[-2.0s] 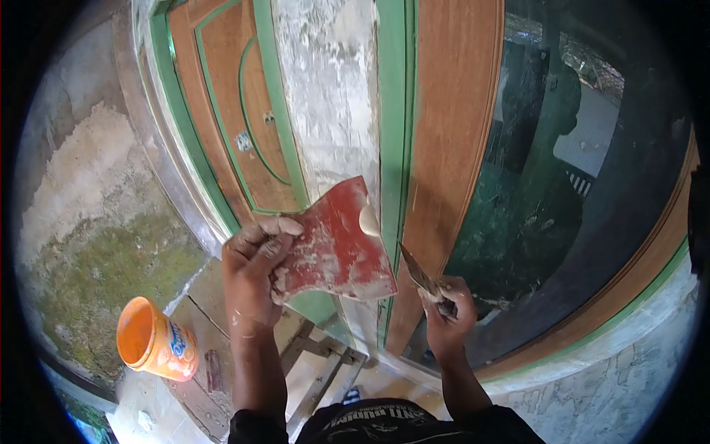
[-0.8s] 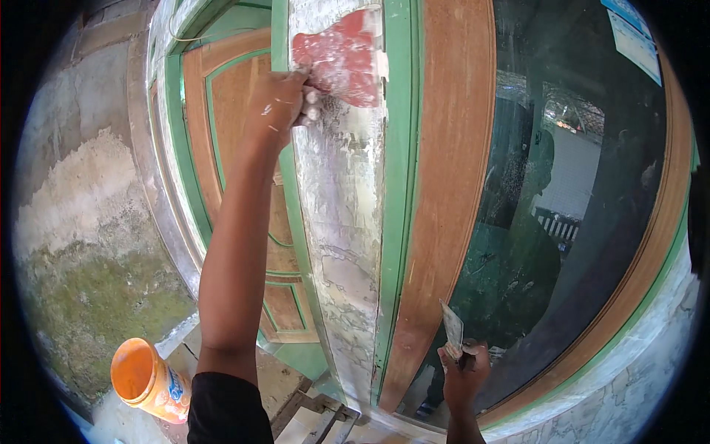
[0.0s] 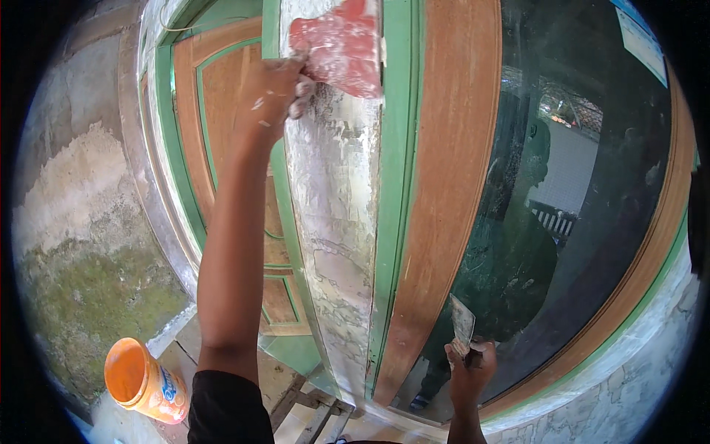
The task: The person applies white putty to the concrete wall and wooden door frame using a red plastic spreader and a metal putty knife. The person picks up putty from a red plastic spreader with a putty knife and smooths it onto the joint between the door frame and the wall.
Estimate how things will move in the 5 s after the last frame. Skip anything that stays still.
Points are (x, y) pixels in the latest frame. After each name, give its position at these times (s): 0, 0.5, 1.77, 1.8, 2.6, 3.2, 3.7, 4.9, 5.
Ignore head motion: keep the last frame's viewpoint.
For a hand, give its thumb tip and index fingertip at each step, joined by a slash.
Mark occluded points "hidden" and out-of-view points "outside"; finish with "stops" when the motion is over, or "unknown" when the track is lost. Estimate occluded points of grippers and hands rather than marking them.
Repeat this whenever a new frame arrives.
red plastic spreader: (339, 49) (354, 52) (315, 68) (303, 69) (282, 74) (343, 86) (318, 84) (264, 59) (257, 42)
metal putty knife: (463, 331) (466, 336) (473, 345) (473, 346) (482, 340) (490, 341) (497, 347) (478, 349) (479, 348)
left hand: (299, 51)/(300, 83) (309, 57)/(308, 84) (285, 79)/(292, 104) (280, 80)/(288, 106) (258, 87)/(271, 116) (290, 79)/(291, 102) (303, 60)/(295, 62) (232, 80)/(213, 50) (240, 72)/(223, 39)
right hand: (446, 350)/(464, 346) (448, 355)/(468, 350) (450, 365)/(474, 362) (452, 365)/(475, 362) (459, 362)/(480, 359) (468, 364)/(489, 360) (475, 365)/(498, 365) (458, 368)/(480, 366) (459, 368)/(481, 365)

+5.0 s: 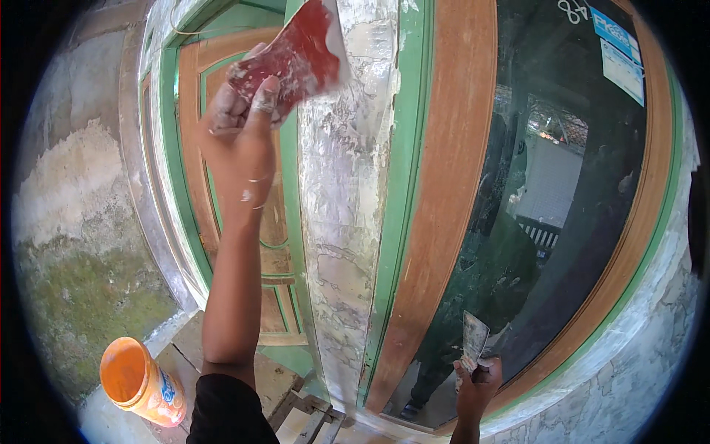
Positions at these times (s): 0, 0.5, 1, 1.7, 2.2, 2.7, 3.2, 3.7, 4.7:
red plastic spreader: (294, 60) (367, 52) (358, 42) (359, 101) (349, 87) (348, 254) (344, 327) (344, 384) (334, 368)
metal putty knife: (473, 346) (474, 348) (471, 347) (463, 348) (453, 346) (443, 352) (403, 356) (391, 357) (387, 379)
left hand: (277, 85)/(262, 52) (349, 104)/(371, 62) (337, 98)/(361, 57) (346, 158)/(366, 117) (340, 146)/(355, 105) (341, 286)/(342, 264) (326, 356)/(317, 340) (322, 389)/(320, 368) (317, 388)/(305, 376)
right hand: (454, 365)/(475, 361) (454, 369)/(474, 366) (452, 368)/(472, 365) (447, 370)/(465, 364) (438, 369)/(458, 364) (432, 372)/(448, 366) (412, 375)/(411, 369) (400, 368)/(404, 356) (399, 390)/(395, 385)

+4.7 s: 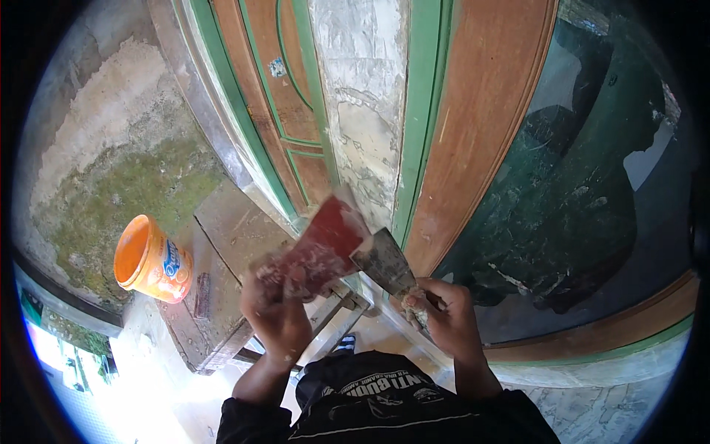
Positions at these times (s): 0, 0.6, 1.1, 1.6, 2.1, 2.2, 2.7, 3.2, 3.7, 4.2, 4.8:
red plastic spreader: (322, 250) (330, 304) (282, 304) (317, 359) (220, 377) (199, 377) (167, 399) (160, 380) (178, 337) stops
metal putty knife: (397, 280) (379, 254) (382, 288) (361, 320) (302, 353) (282, 353) (203, 389) (214, 387) (262, 379) (263, 365) (187, 338)
left hand: (292, 271)/(281, 253) (308, 308)/(310, 287) (272, 316)/(269, 297) (296, 368)/(294, 351) (208, 378)/(209, 364) (192, 380)/(189, 367) (164, 397)/(162, 386) (154, 376)/(159, 367) (173, 331)/(164, 317) (121, 306)/(136, 297) (128, 255)/(133, 237)
right hand: (406, 301)/(406, 291) (386, 278)/(389, 263) (389, 310)/(387, 303) (374, 339)/(369, 336) (318, 362)/(306, 354) (295, 374)/(290, 361) (209, 402)/(216, 396) (228, 397)/(220, 397) (265, 392)/(267, 389) (260, 382)/(268, 378) (180, 381)/(186, 364)

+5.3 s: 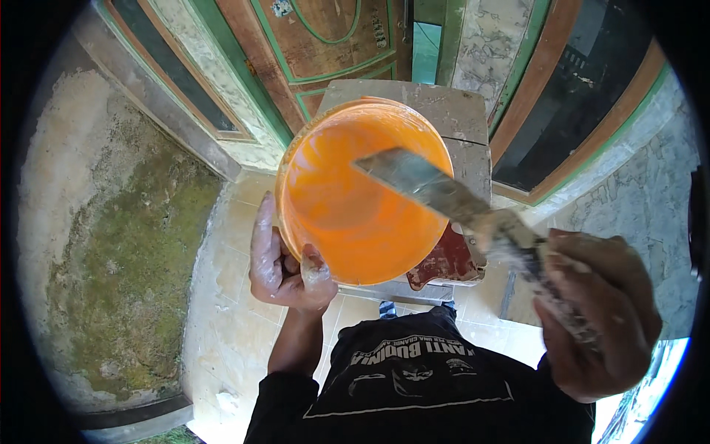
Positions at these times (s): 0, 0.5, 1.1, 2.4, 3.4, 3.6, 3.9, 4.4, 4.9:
metal putty knife: (472, 216) (355, 186) (401, 187) (386, 210) (366, 219) (367, 242) (370, 214) (374, 217) (345, 208)
orange plastic bucket: (365, 191) (383, 185) (395, 178) (387, 201) (375, 197) (365, 205) (364, 201) (369, 201) (354, 191)
left hand: (311, 244)/(253, 201) (328, 221)/(291, 171) (360, 191)/(348, 153) (340, 268)/(305, 254) (321, 268)/(291, 253) (315, 270)/(284, 256) (310, 274)/(279, 262) (320, 266)/(291, 250) (310, 254)/(279, 239)
right hand: (536, 294)/(542, 252) (406, 236)/(378, 204) (421, 217)/(425, 201) (409, 245)/(423, 230) (387, 257)/(397, 237) (395, 261)/(407, 249) (397, 251)/(404, 229) (396, 257)/(396, 233) (379, 251)/(374, 219)

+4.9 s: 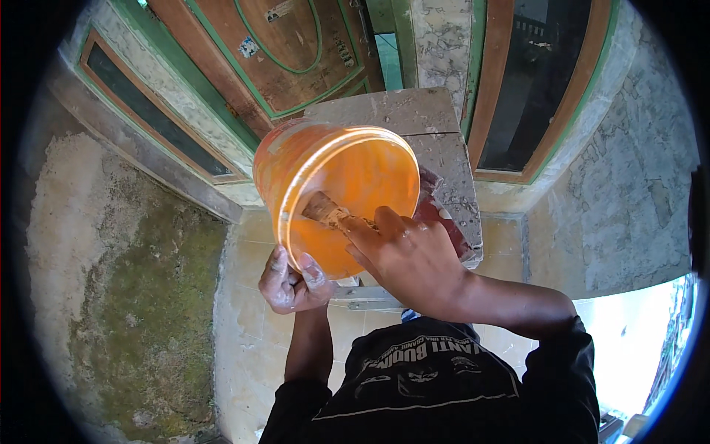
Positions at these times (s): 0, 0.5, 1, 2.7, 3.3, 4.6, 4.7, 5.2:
red plastic spreader: (448, 230) (448, 230) (448, 230) (502, 279) (572, 319) (612, 351) stops
metal putty knife: (333, 214) (367, 188) (391, 168) (538, 223) (567, 267) (601, 317) (601, 317) (593, 310)
orange plastic bucket: (337, 198) (327, 189) (323, 175) (319, 181) stops
left hand: (307, 261)/(276, 251) (282, 231)/(255, 222) (256, 196)/(242, 185) (489, 313)/(450, 274) (550, 337)/(523, 306) (585, 369)/(571, 339) stops
right hand: (372, 248)/(361, 219) (420, 237)/(417, 192) (449, 202)/(427, 194) (530, 285)/(538, 246) (562, 327)/(562, 289) (589, 353)/(598, 331) (589, 351)/(600, 330) (584, 347)/(592, 328)

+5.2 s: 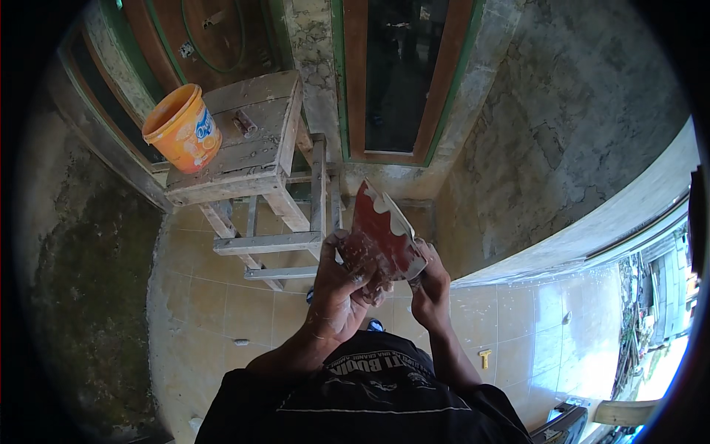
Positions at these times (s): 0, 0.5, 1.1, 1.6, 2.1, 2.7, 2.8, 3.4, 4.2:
red plastic spreader: (382, 233) (384, 241) (377, 246) (420, 283) (406, 276) (354, 244) (364, 247) (380, 277) (344, 244)
metal putty knife: (404, 220) (418, 285) (447, 250) (447, 247) (416, 325) (421, 285) (423, 281) (442, 253) (432, 279)
left hand: (368, 270)/(355, 236) (370, 272)/(359, 239) (362, 272)/(343, 241) (398, 308)/(391, 271) (381, 304)/(379, 266) (351, 275)/(306, 242) (355, 279)/(314, 248) (366, 293)/(353, 255) (338, 264)/(308, 230)
right hand: (407, 267)/(409, 241) (414, 278)/(415, 253) (438, 284)/(430, 268) (448, 288)/(418, 303) (438, 296)/(411, 315) (440, 312)/(432, 318) (437, 310)/(431, 316) (445, 284)/(436, 284) (443, 303)/(433, 303)

